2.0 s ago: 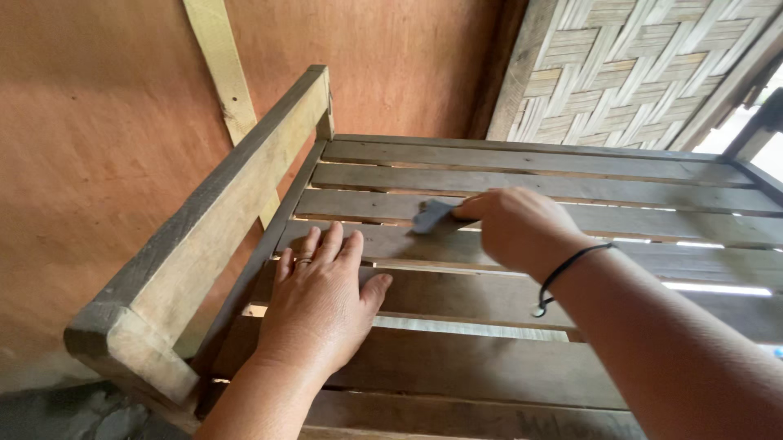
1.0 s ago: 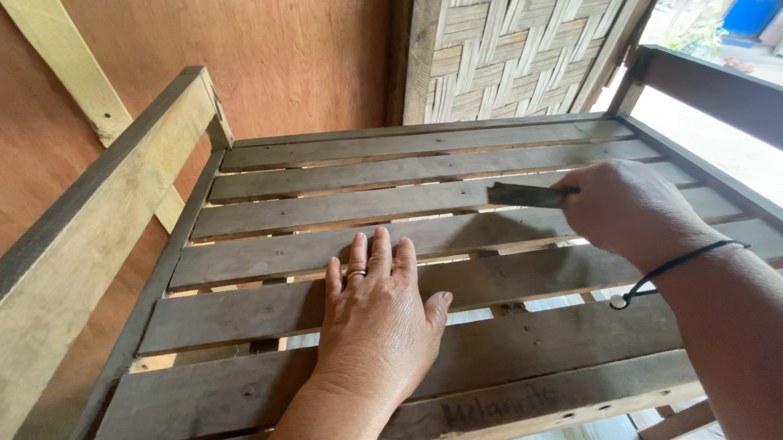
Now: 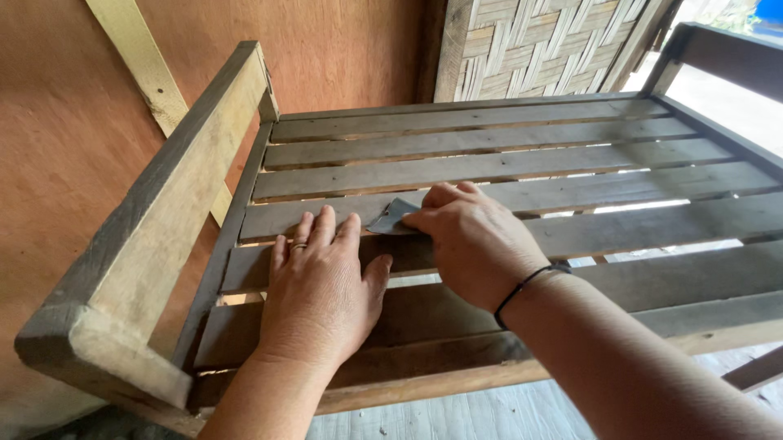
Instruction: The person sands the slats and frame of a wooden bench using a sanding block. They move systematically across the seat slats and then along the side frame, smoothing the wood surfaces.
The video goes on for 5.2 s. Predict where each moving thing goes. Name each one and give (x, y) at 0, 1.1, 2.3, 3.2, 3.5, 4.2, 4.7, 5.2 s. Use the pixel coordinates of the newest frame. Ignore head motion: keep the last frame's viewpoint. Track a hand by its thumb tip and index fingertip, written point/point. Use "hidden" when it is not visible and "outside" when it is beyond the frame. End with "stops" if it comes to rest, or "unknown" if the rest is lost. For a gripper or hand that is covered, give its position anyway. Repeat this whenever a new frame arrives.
dark gray sandpaper block: (396, 219) (512, 233) (590, 236) (454, 310) (483, 313) (361, 328) (375, 323) (442, 243)
left hand: (385, 263)/(349, 213) (332, 267)/(318, 233) (337, 270)/(321, 232) (335, 268)/(320, 230) (334, 272)/(319, 231) (323, 275)/(318, 244) (326, 297)/(317, 261) (324, 271)/(323, 249)
right hand: (450, 237)/(413, 224) (551, 256)/(528, 240) (613, 229)/(588, 230) (512, 308)/(474, 304) (546, 320)/(501, 306) (426, 340)/(390, 331) (423, 340)/(396, 325) (482, 274)/(459, 255)

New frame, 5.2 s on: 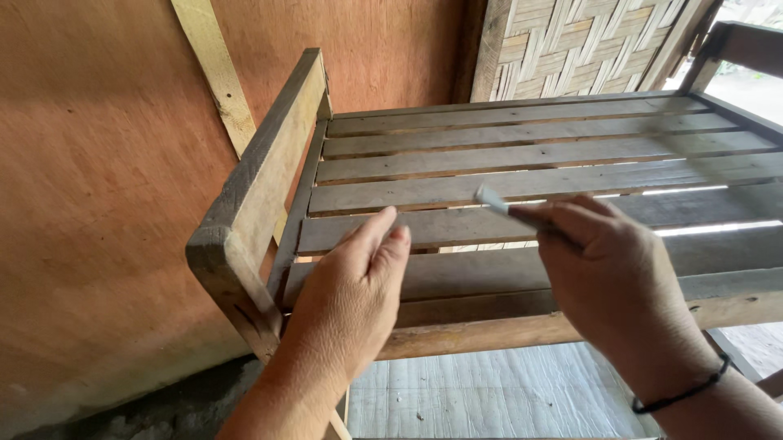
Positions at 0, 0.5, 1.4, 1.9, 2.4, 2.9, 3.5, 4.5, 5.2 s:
dark gray sandpaper block: (507, 208) (339, 148) (393, 183) (335, 118) (375, 148) (404, 169) (366, 171) hidden (435, 156)
left hand: (404, 228)/(391, 218) (347, 162)/(341, 174) (392, 188)/(382, 168) (310, 79)/(341, 86) (433, 188)/(432, 164) (408, 179)/(396, 154) (370, 177)/(357, 154) (528, 159)/(518, 131) (446, 165)/(430, 142)
right hand: (544, 234)/(521, 218) (440, 231)/(433, 184) (493, 167)/(482, 154) (491, 169)/(478, 163) (491, 173)/(477, 163) (500, 151)/(488, 129) (509, 147)/(493, 136) (571, 140)/(560, 127) (567, 148)/(558, 139)

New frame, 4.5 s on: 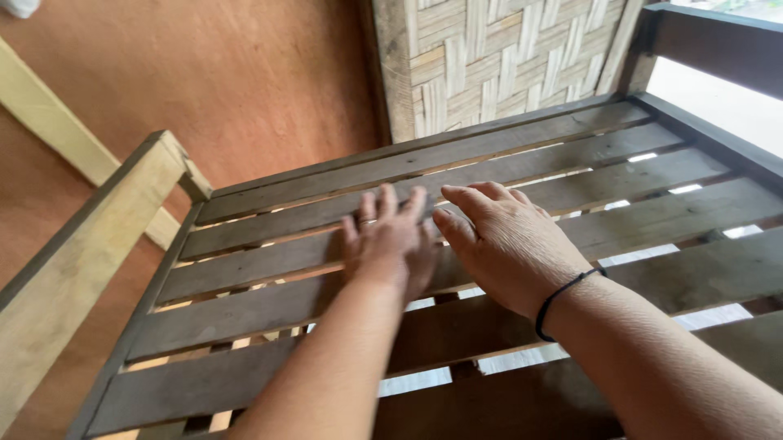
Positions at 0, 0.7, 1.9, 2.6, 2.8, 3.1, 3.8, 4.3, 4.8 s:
dark gray sandpaper block: hidden (320, 229) (365, 238) (407, 211) (354, 215) (295, 226) (260, 225) (407, 232) (379, 208)
left hand: (425, 222)/(418, 185) (328, 241)/(318, 211) (365, 256)/(361, 219) (429, 225)/(424, 194) (355, 235)/(352, 200) (302, 234)/(289, 207) (262, 237)/(254, 213) (398, 249)/(403, 207) (379, 231)/(373, 199)
right hand: (442, 217)/(446, 188) (442, 224)/(448, 201) (436, 236)/(439, 218) (423, 211)/(427, 196) (426, 204)/(433, 190) (427, 208)/(435, 188) (437, 206)/(442, 192) (424, 209)/(431, 186) (420, 211)/(429, 189)

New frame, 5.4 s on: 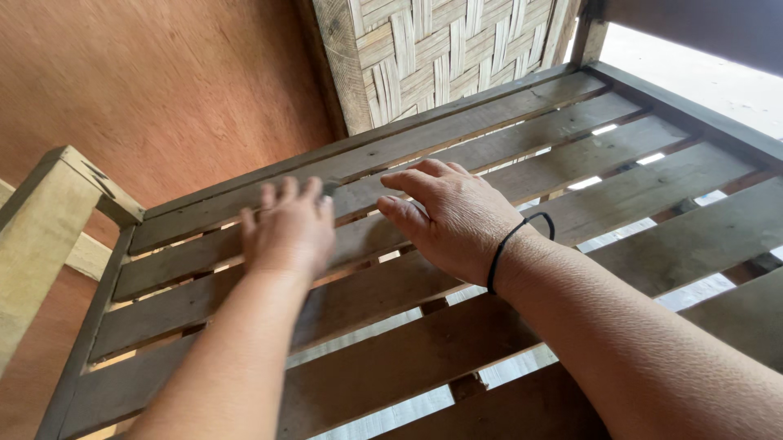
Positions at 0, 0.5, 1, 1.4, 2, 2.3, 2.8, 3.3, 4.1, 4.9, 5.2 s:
dark gray sandpaper block: (327, 191) (319, 198) (312, 205) (306, 211) (365, 208) (214, 235) (344, 214) (291, 209) (321, 194) (372, 182) (236, 219)
left hand: (327, 198)/(312, 177) (236, 231)/(230, 203) (343, 209)/(336, 175) (309, 219)/(306, 187) (359, 229)/(364, 187) (223, 242)/(217, 210) (344, 231)/(350, 188) (292, 227)/(266, 197) (320, 213)/(313, 182) (373, 208)/(373, 168) (230, 239)/(229, 207)

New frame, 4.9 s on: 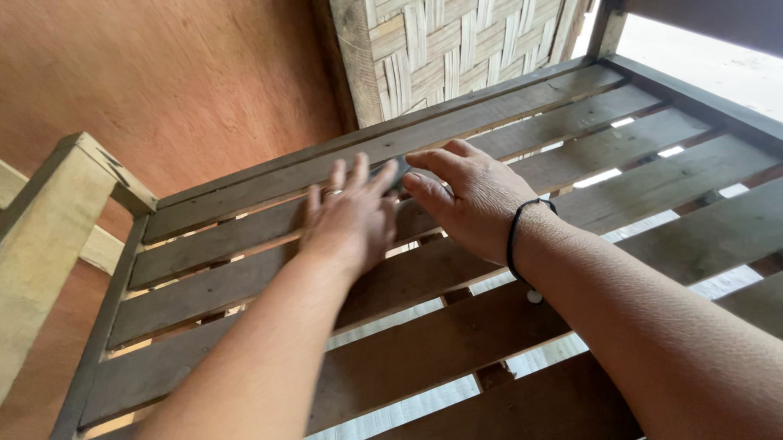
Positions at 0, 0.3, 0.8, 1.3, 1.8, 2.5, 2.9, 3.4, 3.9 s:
dark gray sandpaper block: (393, 174) (258, 209) (378, 178) (204, 225) (316, 198) (368, 220) (167, 280) (349, 236) (386, 235)
left hand: (394, 200)/(394, 160) (253, 228)/(251, 197) (371, 205)/(366, 171) (197, 247)/(202, 232) (297, 227)/(317, 189) (358, 257)/(359, 215) (179, 299)/(159, 270) (352, 274)/(347, 228) (384, 262)/(373, 224)
right hand: (406, 181)/(414, 158) (408, 181)/(411, 164) (398, 183)/(400, 163) (393, 192)/(396, 178) (396, 190)/(397, 178) (396, 193)/(397, 182) (393, 196)/(395, 184) (391, 203)/(390, 188) (391, 207)/(388, 191)

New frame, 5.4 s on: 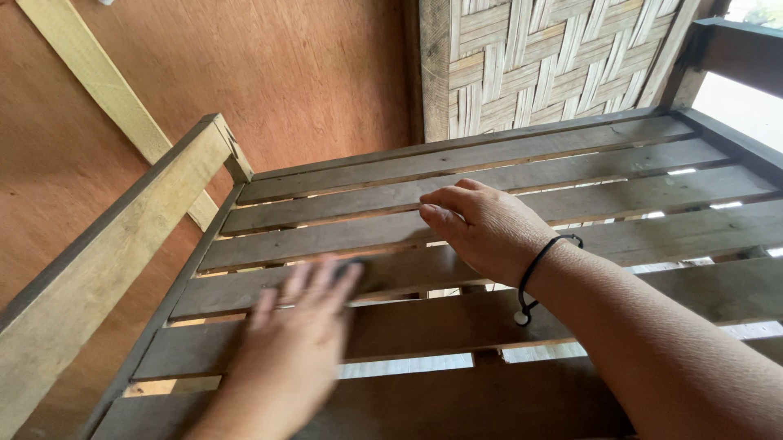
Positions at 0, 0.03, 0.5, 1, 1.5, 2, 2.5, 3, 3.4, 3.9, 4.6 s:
dark gray sandpaper block: (349, 270) (331, 274) (400, 269) (233, 274) (356, 264) (388, 276) (321, 291) (380, 269) (284, 323) (284, 335) (292, 357)
left hand: (343, 314)/(353, 262) (321, 312)/(328, 262) (404, 314)/(404, 263) (237, 292)/(232, 260) (355, 295)/(360, 250) (385, 299)/(382, 262) (300, 240)/(351, 247) (265, 270)/(272, 251) (258, 274)/(272, 252) (248, 282)/(266, 252) (259, 291)/(292, 259)
right hand: (426, 209)/(426, 204) (426, 209)/(426, 205) (425, 210)/(425, 204) (397, 252)/(398, 232) (399, 272)/(393, 244) (393, 260)/(395, 244) (309, 332)/(297, 234) (421, 303)/(392, 256) (325, 361)/(281, 307) (320, 389)/(288, 327) (341, 406)/(315, 350)

